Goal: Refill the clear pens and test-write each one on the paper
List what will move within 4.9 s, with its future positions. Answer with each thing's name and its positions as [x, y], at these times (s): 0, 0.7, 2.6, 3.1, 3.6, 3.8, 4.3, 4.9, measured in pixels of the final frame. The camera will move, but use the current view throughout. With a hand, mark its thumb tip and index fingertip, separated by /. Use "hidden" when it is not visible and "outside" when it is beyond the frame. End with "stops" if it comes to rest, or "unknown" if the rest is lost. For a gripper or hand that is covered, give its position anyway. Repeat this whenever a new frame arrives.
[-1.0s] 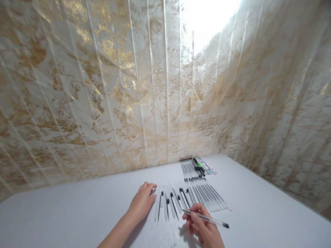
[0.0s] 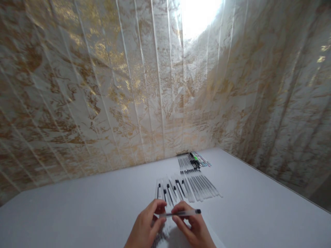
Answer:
clear pen with black end: [180, 214] [215, 180] [215, 188] stops
clear pen barrel: [156, 191] [156, 191] hidden [139, 194] [143, 199] [147, 197] [147, 193] [141, 193]
black ink refill: [158, 192] [158, 192] [157, 195] [156, 180] [152, 184] [148, 196] hidden hidden
small black pen end cap: [159, 185] [159, 185] hidden hidden hidden hidden [161, 178] [154, 182]
left hand: [163, 218]/[167, 209] [154, 203]/[156, 194] [137, 202]/[143, 197] [143, 200]/[146, 202] [147, 205]/[150, 210] [152, 202]/[154, 206] [152, 196]/[151, 206] [145, 196]/[144, 206]
right hand: [174, 215]/[172, 217] [216, 177]/[212, 174] [153, 181]/[155, 184] [164, 164]/[167, 171] [162, 166]/[164, 173] [153, 184]/[152, 182] [160, 178]/[160, 171] [153, 181]/[150, 181]

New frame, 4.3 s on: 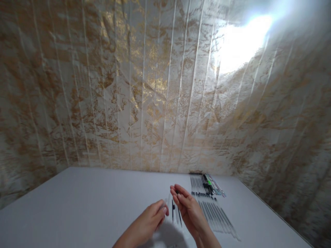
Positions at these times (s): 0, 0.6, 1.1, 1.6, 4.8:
small black pen end cap: [177, 193] [172, 196] [170, 200] [169, 206] [164, 190]
left hand: [169, 208]/[166, 217] [163, 205]/[161, 214] [167, 207]/[166, 217] [166, 212]/[166, 224] [168, 196]/[175, 203]
right hand: [178, 194]/[177, 186] [174, 195]/[170, 194] [170, 199]/[170, 201] [169, 202]/[173, 213] [183, 239]/[181, 226]

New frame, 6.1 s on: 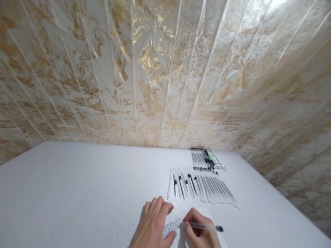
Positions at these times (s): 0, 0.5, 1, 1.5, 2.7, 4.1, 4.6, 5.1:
clear pen barrel: [202, 226] [202, 224] [203, 224] [203, 225] [190, 191] [242, 194] stops
small black pen end cap: [219, 229] [218, 227] [219, 227] [219, 226] [201, 174] hidden hidden hidden
black ink refill: [174, 187] [174, 187] [174, 187] [174, 187] [174, 187] hidden [155, 183] [154, 185]
left hand: [167, 233]/[173, 214] [166, 233]/[172, 215] [166, 234]/[173, 215] [166, 234]/[173, 214] [173, 228]/[168, 194] [154, 176]/[157, 174] [144, 185]/[152, 178] [145, 187]/[150, 182]
right hand: [184, 223]/[187, 230] [184, 221]/[187, 228] [184, 223]/[188, 229] [184, 222]/[189, 230] [185, 191]/[182, 192] [198, 188]/[189, 184] [169, 186]/[165, 181] [164, 187]/[166, 186]

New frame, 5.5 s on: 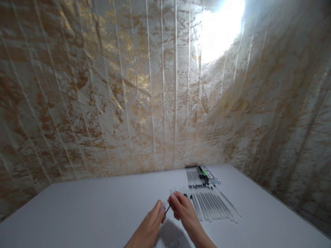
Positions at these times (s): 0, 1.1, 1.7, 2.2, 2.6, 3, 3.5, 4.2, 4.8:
clear pen barrel: [162, 209] [157, 215] [157, 211] [163, 205] [162, 202] [161, 203] [162, 204] [163, 208] [165, 206]
black ink refill: [168, 209] [163, 219] hidden hidden hidden hidden hidden hidden hidden
small black pen end cap: hidden hidden hidden hidden [177, 194] [175, 197] [172, 200] [171, 205] [173, 205]
left hand: [165, 208]/[166, 215] [157, 198]/[161, 208] [162, 199]/[164, 206] [164, 203]/[166, 215] [161, 205]/[161, 214] [160, 203]/[160, 214] [160, 206]/[161, 215] [162, 209]/[161, 219] [165, 209]/[168, 217]
right hand: [171, 193]/[170, 202] [167, 201]/[167, 213] [154, 238]/[152, 235] [172, 199]/[173, 196] [177, 192]/[175, 188] [175, 192]/[173, 194] [170, 203]/[172, 202] [171, 206]/[172, 206] [173, 200]/[177, 212]

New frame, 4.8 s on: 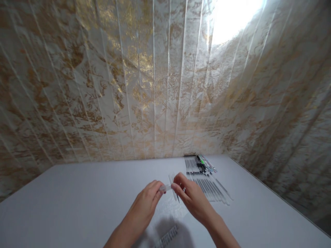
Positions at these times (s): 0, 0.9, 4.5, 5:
clear pen barrel: [165, 188] [166, 191] [201, 210] [184, 219]
small black pen end cap: [172, 187] [174, 189] [218, 210] [204, 218]
right hand: [172, 183]/[176, 193] [175, 180]/[180, 199] [186, 211]/[188, 217] [172, 225]/[171, 226]

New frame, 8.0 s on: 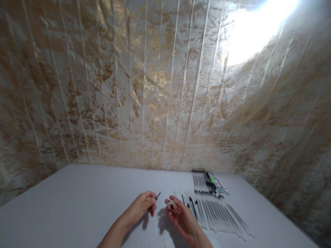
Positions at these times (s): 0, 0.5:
clear pen barrel: [152, 200] [159, 198]
black ink refill: [156, 199] [173, 195]
right hand: [173, 197]/[169, 199] [185, 186]/[184, 193]

